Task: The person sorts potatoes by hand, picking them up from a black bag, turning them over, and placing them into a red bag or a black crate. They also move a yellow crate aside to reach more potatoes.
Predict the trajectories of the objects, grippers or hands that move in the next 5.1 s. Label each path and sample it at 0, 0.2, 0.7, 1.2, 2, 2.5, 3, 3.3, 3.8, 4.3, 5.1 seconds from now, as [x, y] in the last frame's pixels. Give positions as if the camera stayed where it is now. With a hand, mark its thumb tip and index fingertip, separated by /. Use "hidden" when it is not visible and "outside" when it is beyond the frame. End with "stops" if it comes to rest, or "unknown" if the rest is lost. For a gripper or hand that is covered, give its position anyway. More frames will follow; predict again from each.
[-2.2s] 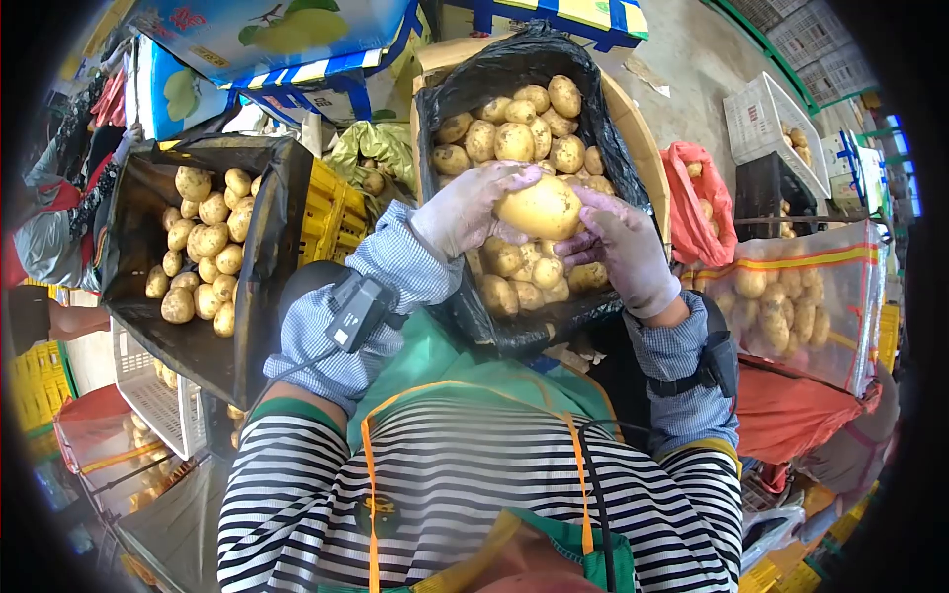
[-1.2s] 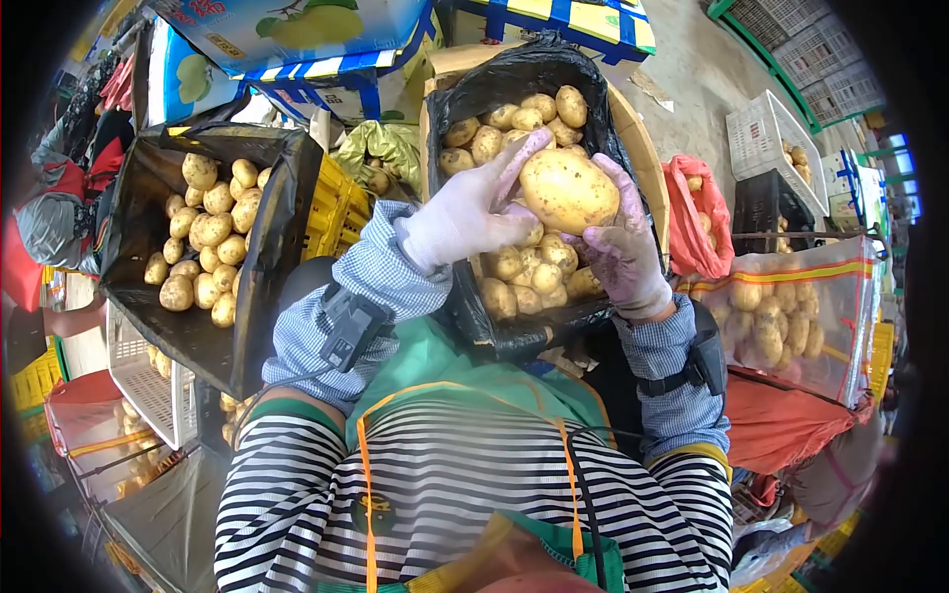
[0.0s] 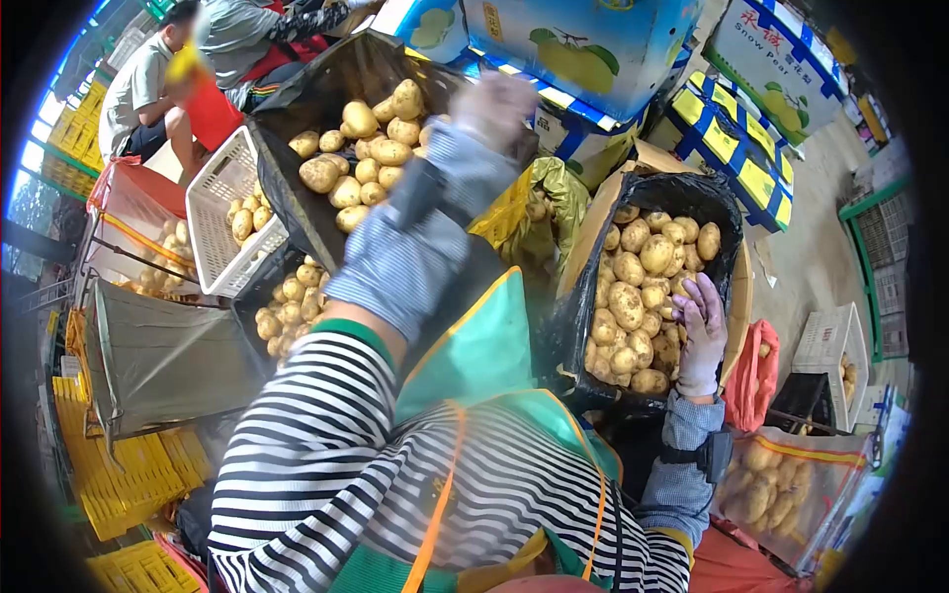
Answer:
oval potato with dirt specks: [626, 304] [626, 304] [626, 301] [675, 301] [674, 310] [681, 308] [681, 309] [677, 314] [681, 314] [684, 314] [730, 310]
left hand: [490, 73]/[510, 75] [640, 183]/[652, 193] [644, 183]/[658, 195] [664, 335]/[688, 289] [680, 286]/[679, 288] [676, 305]/[676, 285] [678, 283]/[683, 280] [666, 282]/[671, 279] [667, 338]/[692, 312] [690, 254]/[692, 247] [686, 254]/[684, 254]
right hand: [691, 301]/[700, 277] [671, 310]/[672, 295] [590, 325]/[614, 320] [659, 315]/[698, 282] [661, 335]/[698, 294] [662, 330]/[699, 287] [667, 335]/[702, 288] [666, 339]/[695, 290] [663, 340]/[694, 295] [672, 333]/[695, 295] [749, 328]/[716, 294]

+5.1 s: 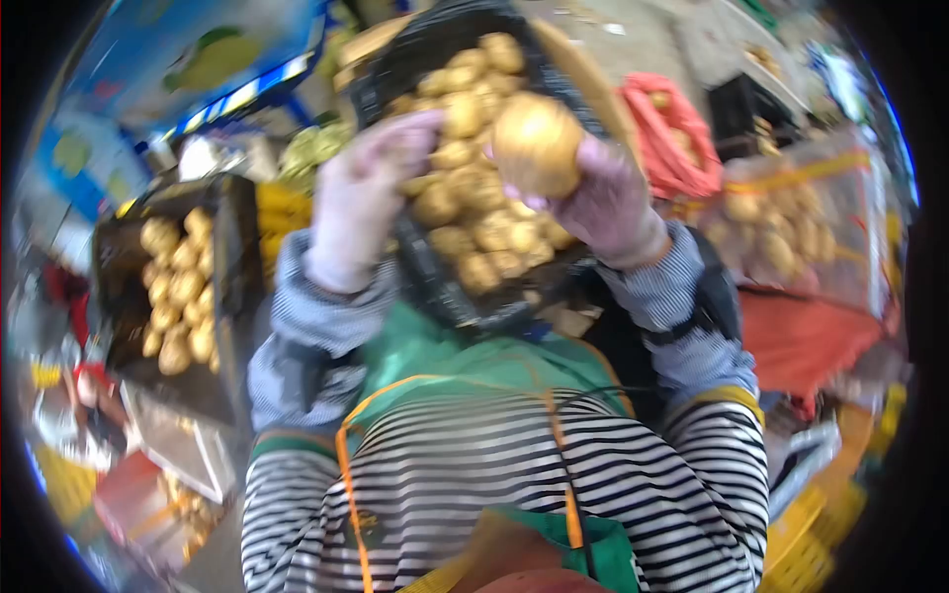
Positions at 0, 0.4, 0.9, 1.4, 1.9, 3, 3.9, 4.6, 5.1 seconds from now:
oval potato with dirt specks: [537, 145] [892, 201] hidden hidden hidden hidden hidden hidden hidden
large potato with mud patches: hidden hidden [474, 186] [465, 178] [492, 180] [450, 144] [455, 141] [477, 128] [476, 125]
left hand: [418, 135]/[431, 124] [486, 250]/[486, 227] [465, 306]/[479, 278] [393, 231]/[412, 201] [519, 240]/[489, 128] [434, 132]/[426, 95] [458, 179]/[435, 93] [485, 162]/[428, 86] [474, 166]/[427, 79]

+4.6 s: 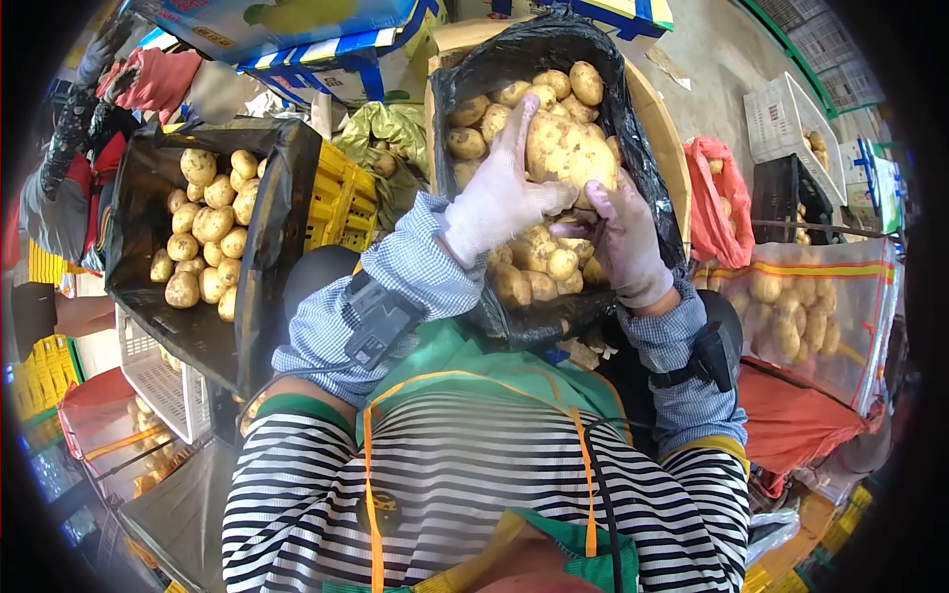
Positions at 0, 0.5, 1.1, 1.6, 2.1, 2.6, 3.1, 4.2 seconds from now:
large potato with mud patches: [569, 157] [570, 154] [605, 152] [625, 136] [668, 128] [696, 139] [714, 142] [678, 138]
right hand: [593, 181]/[576, 157] [594, 185]/[574, 159] [631, 160]/[609, 157] [652, 142]/[623, 137] [697, 142]/[665, 118] [723, 157]/[683, 128] [740, 164]/[702, 130] [709, 158]/[669, 128]

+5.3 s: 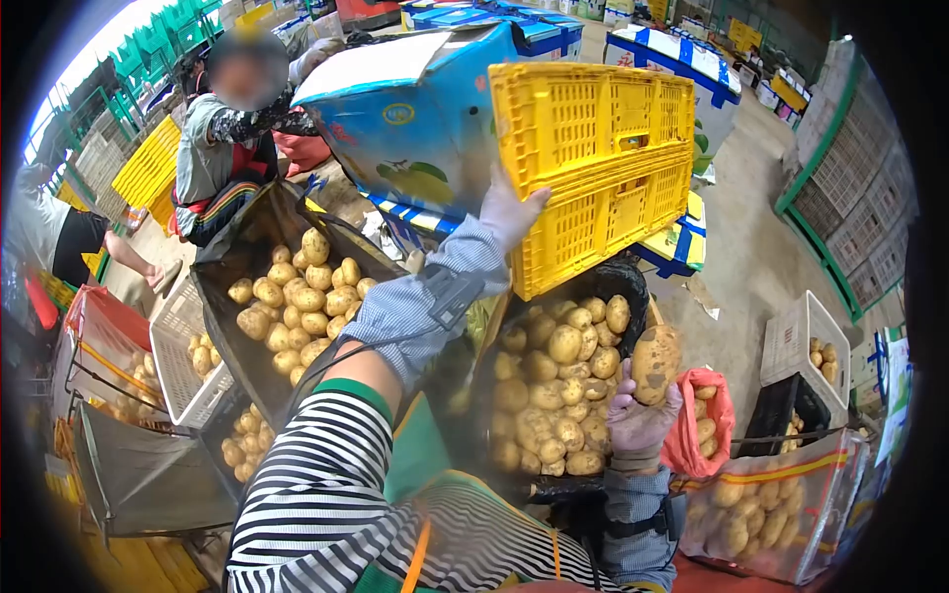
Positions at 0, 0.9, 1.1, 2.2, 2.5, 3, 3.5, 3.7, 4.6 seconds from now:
large potato with mud patches: [654, 363] [623, 354] [622, 356] [587, 391] [587, 375] [589, 374] [590, 381] [582, 382] [647, 399]
folded yellow plastic crate: [596, 166] [561, 182] [557, 189] [595, 227] stops
left hand: [545, 194]/[506, 155] [503, 181]/[472, 168] [499, 189]/[464, 190] [551, 377]/[564, 351] [572, 400]/[575, 354] [564, 393]/[573, 348] [576, 391]/[573, 326] [578, 403]/[583, 334] [580, 365]/[583, 375]
right hand: [675, 384]/[646, 356] [640, 374]/[617, 349] [639, 374]/[617, 349] [615, 404]/[582, 393] [594, 393]/[595, 371] [585, 399]/[598, 370] [581, 411]/[612, 369] [573, 411]/[616, 366] [676, 403]/[653, 392]

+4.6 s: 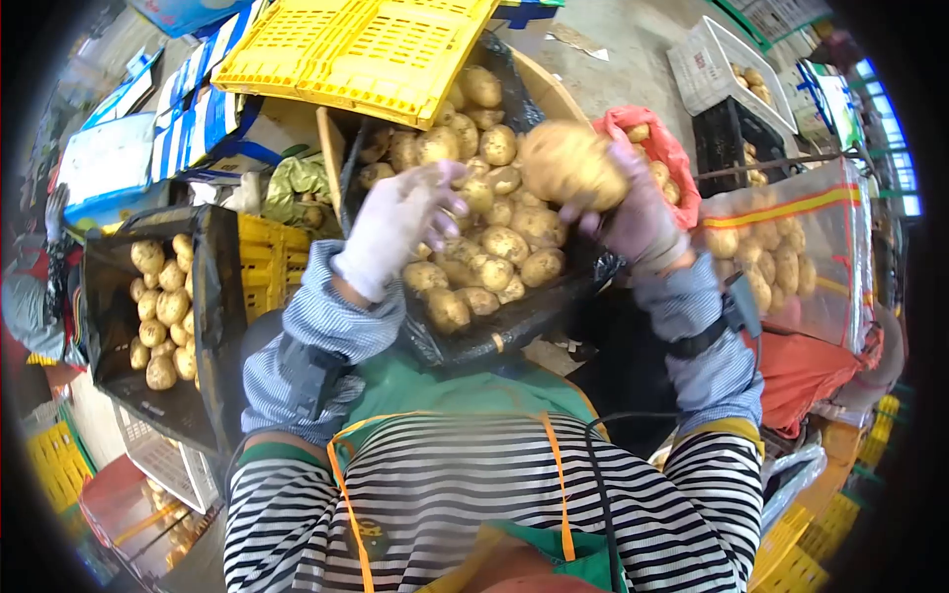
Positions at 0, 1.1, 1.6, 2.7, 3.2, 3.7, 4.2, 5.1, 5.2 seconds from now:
small round potato: hidden hidden [440, 207] [481, 199] [452, 180] [455, 178] [468, 204] [466, 197] [466, 213]
left hand: [444, 166]/[463, 176] [370, 144]/[391, 142] [463, 215]/[455, 203] [503, 231]/[481, 174] [447, 206]/[463, 150] [452, 199]/[457, 139] [508, 251]/[475, 158] [481, 216]/[451, 163] [460, 196]/[448, 172]
right hand: [619, 156]/[575, 153] [469, 215]/[470, 173] [435, 246]/[437, 169] [508, 162]/[472, 199] [496, 166]/[466, 212] [481, 189]/[462, 224] [485, 194]/[477, 173] [472, 206]/[462, 181] [480, 191]/[457, 180]

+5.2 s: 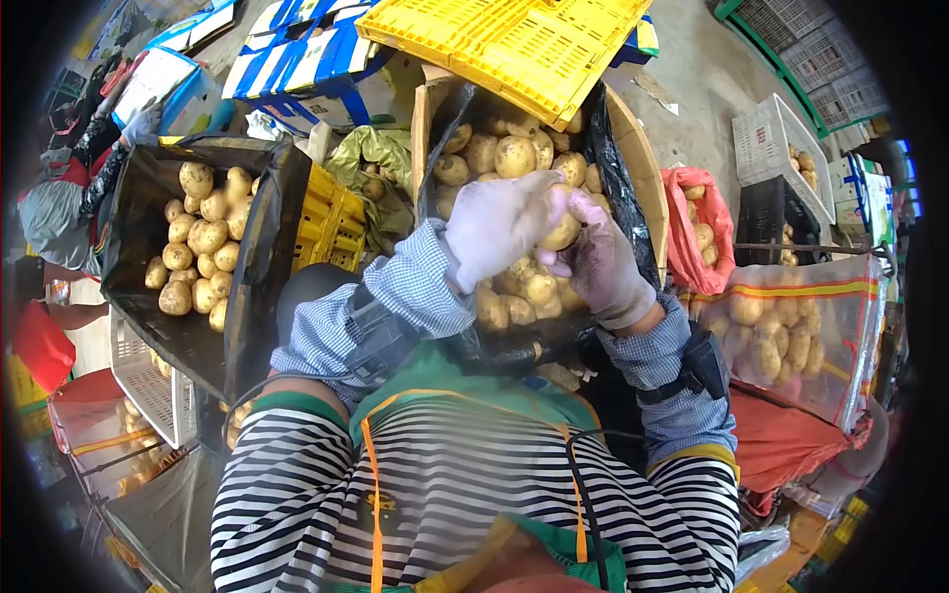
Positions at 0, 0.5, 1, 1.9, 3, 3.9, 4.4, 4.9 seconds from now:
small round potato: [555, 222] [555, 211] [456, 150] hidden hidden hidden hidden hidden
plump yellow potato: hidden hidden hidden [512, 153] [559, 216] [568, 232] [567, 221] [166, 190]
left hand: [556, 206]/[546, 181] [571, 240]/[567, 163] [483, 149]/[480, 119] [276, 92]/[349, 70] [535, 249]/[557, 166] [564, 191]/[563, 171] [584, 251]/[571, 168] [144, 190]/[163, 168]
right hand: [575, 207]/[551, 191] [580, 190]/[528, 190] [575, 184]/[510, 207] [486, 166]/[536, 155] [567, 224]/[542, 203] [606, 210]/[539, 219] [592, 211]/[547, 210] [566, 207]/[531, 227]

